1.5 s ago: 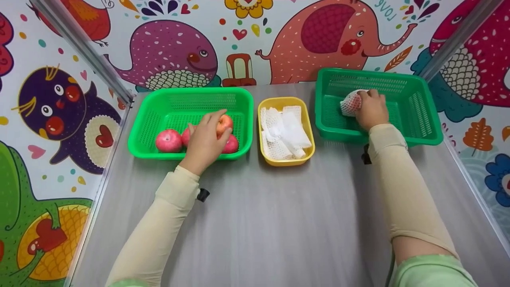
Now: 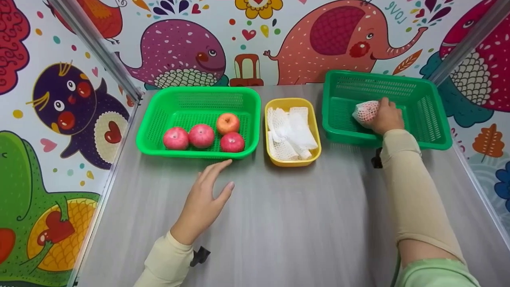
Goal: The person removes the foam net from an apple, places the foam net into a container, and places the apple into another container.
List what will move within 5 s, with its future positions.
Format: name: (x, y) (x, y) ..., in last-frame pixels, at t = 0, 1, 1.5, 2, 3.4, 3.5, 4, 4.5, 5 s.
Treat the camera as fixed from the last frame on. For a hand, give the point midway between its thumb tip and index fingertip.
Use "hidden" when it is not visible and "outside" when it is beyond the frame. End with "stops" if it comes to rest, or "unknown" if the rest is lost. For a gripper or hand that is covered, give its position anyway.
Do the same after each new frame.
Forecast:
red-yellow apple: (369, 113) (368, 107) (343, 119) (308, 161) (288, 193) (287, 193) (286, 193) (284, 195) (280, 194)
white foam net: (366, 112) (365, 106) (338, 119) (304, 162) (284, 194) stops
left hand: (233, 175) (233, 174) (256, 159) (278, 173) (270, 197) (270, 200) (273, 197) stops
right hand: (371, 115) (366, 107) (338, 122) (302, 165) (285, 195) stops

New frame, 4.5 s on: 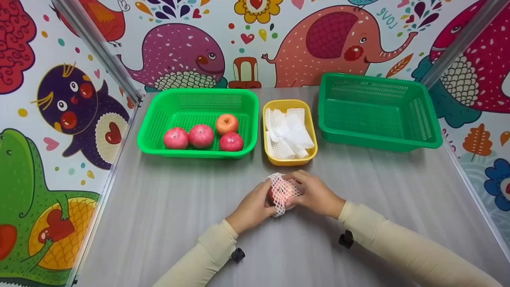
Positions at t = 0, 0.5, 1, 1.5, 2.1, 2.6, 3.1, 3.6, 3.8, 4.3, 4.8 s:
red-yellow apple: (282, 192) (278, 192) (274, 191) (270, 193) (271, 195) (271, 195) (271, 194) (252, 167) (238, 148) (200, 118) (187, 114)
white foam net: (283, 193) (284, 192) (288, 192) (297, 186) (297, 135) (281, 139) (279, 143) stops
left hand: (276, 197) (273, 195) (274, 194) (273, 196) (273, 199) (274, 199) (272, 198) (253, 171) (239, 150) (200, 120) (187, 115)
right hand: (283, 195) (286, 193) (290, 192) (299, 181) (306, 137) (286, 147) (279, 159) stops

